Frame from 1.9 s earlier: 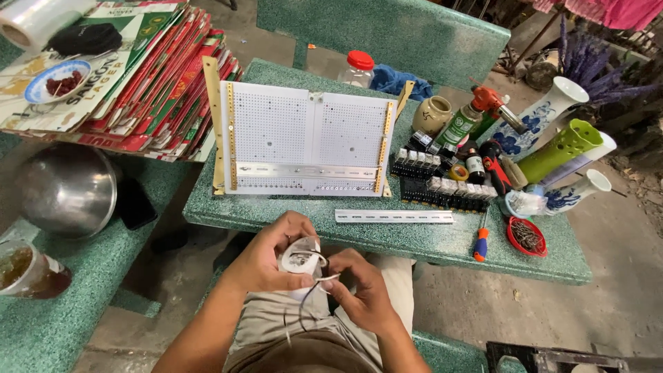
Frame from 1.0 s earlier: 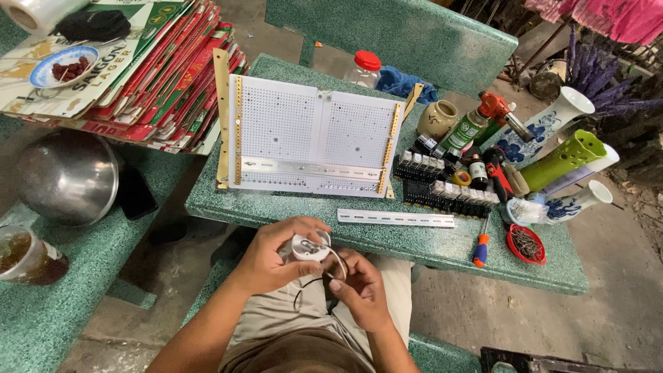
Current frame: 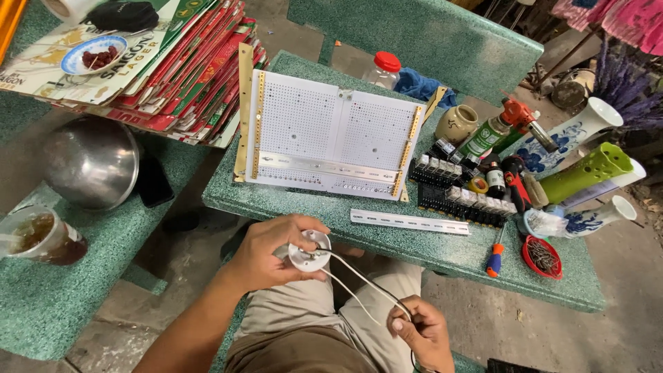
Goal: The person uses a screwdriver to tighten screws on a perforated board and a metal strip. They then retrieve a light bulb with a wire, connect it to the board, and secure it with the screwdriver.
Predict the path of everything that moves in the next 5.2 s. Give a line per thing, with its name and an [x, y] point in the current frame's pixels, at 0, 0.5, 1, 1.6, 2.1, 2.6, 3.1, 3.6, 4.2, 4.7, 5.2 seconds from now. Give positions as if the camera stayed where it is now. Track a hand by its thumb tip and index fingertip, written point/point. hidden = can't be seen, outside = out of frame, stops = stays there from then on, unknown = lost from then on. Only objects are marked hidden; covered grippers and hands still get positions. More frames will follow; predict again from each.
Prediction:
white light bulb in socket with wires: [309, 252] [297, 261] [332, 253] [341, 268] [350, 231] [340, 210] [322, 189] [174, 148] [165, 172] [347, 169] [358, 182]
orange and blue screwdriver: [497, 252] [497, 252] [497, 252] [497, 252] [497, 252] [497, 252] [497, 252] [497, 252] [497, 252] [500, 253] [435, 231]
left hand: [324, 283]/[306, 249] [320, 291]/[294, 262] [342, 290]/[326, 251] [327, 252]/[352, 235] [349, 250]/[349, 225] [341, 230]/[337, 209] [326, 211]/[321, 192] [208, 171]/[184, 142] [198, 191]/[181, 173] [344, 182]/[339, 164] [355, 193]/[351, 175]
right hand: [393, 319]/[393, 319] [401, 317]/[405, 275] [332, 303]/[352, 255] [363, 269]/[362, 254] [353, 254]/[347, 253] [345, 252]/[341, 259] [341, 267]/[334, 269] [353, 297]/[346, 313] [446, 262]/[455, 252] [489, 263]/[508, 256] [430, 239]/[435, 234]

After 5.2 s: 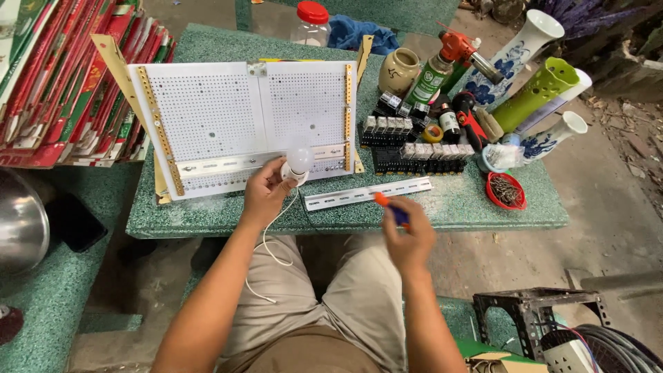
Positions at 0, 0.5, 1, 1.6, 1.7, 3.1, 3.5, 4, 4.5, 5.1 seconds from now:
orange and blue screwdriver: [385, 203] [348, 192] [339, 193] [338, 191] stops
right hand: [385, 209]/[388, 203] [348, 196]/[350, 192] [343, 204]/[341, 199] [337, 193]/[341, 183] [338, 190]/[340, 181] [332, 195]/[337, 190] [341, 191]/[345, 186] [333, 194]/[343, 191] [343, 192]/[349, 190] [339, 188]/[347, 183]

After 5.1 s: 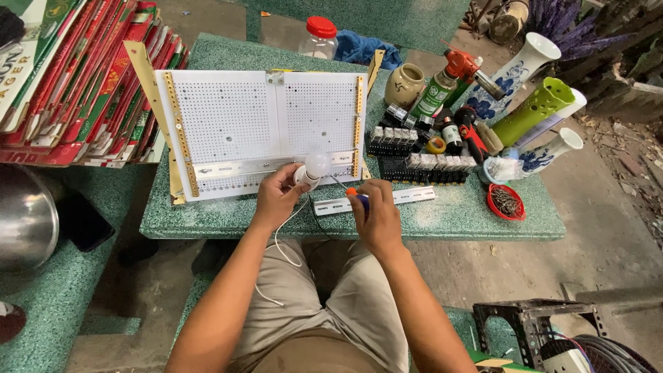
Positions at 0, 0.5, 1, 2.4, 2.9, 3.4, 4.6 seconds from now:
orange and blue screwdriver: [354, 194] [351, 196] [354, 194] [355, 195] [380, 198] hidden hidden
right hand: [352, 196]/[360, 191] [351, 204]/[356, 198] [356, 197]/[359, 193] [357, 197]/[361, 194] [387, 178]/[397, 177] [330, 175]/[337, 182] [334, 177]/[341, 178]

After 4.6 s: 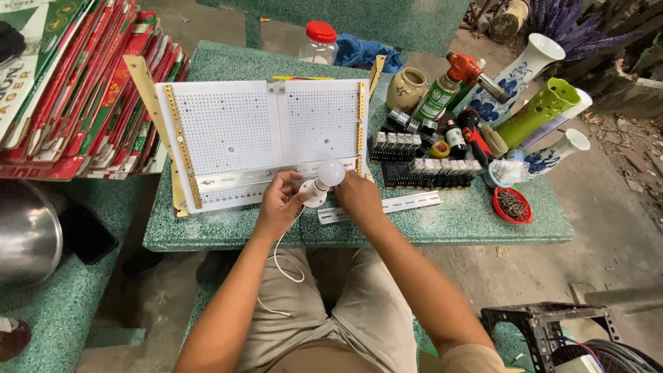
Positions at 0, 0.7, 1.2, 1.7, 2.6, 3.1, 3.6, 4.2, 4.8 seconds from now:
white light bulb in socket with wires: [321, 183] [323, 191] [320, 197] [325, 197] [368, 112] [367, 102] [367, 100] [345, 100] [353, 104]
orange and blue screwdriver: hidden hidden hidden [371, 192] [382, 165] [387, 152] [396, 147] [408, 118] [419, 90]
left hand: [309, 192]/[302, 177] [307, 193]/[304, 178] [305, 195]/[305, 178] [306, 193]/[304, 180] [337, 116]/[350, 80] [343, 113]/[345, 84] [342, 117]/[346, 86] [339, 119]/[344, 87] [339, 118]/[339, 88]
right hand: [337, 184]/[344, 185] [341, 192]/[342, 189] [333, 182]/[345, 190] [355, 184]/[353, 181] [401, 118]/[397, 117] [406, 97]/[401, 99] [405, 89]/[403, 96] [362, 83]/[359, 82] [349, 90]/[347, 84]

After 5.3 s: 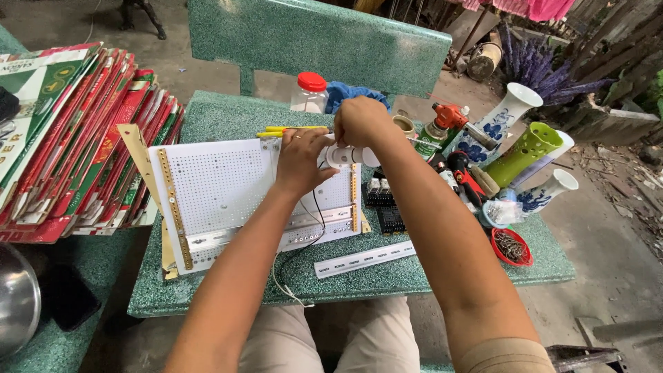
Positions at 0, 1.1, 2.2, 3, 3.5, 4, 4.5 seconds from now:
white light bulb in socket with wires: [350, 155] [356, 156] [340, 156] stops
right hand: [340, 144]/[337, 140] [389, 144]/[398, 127] [371, 168]/[374, 164] [366, 169]/[361, 174] [363, 162]/[371, 150] [362, 162]/[366, 147] [359, 164]/[366, 147]

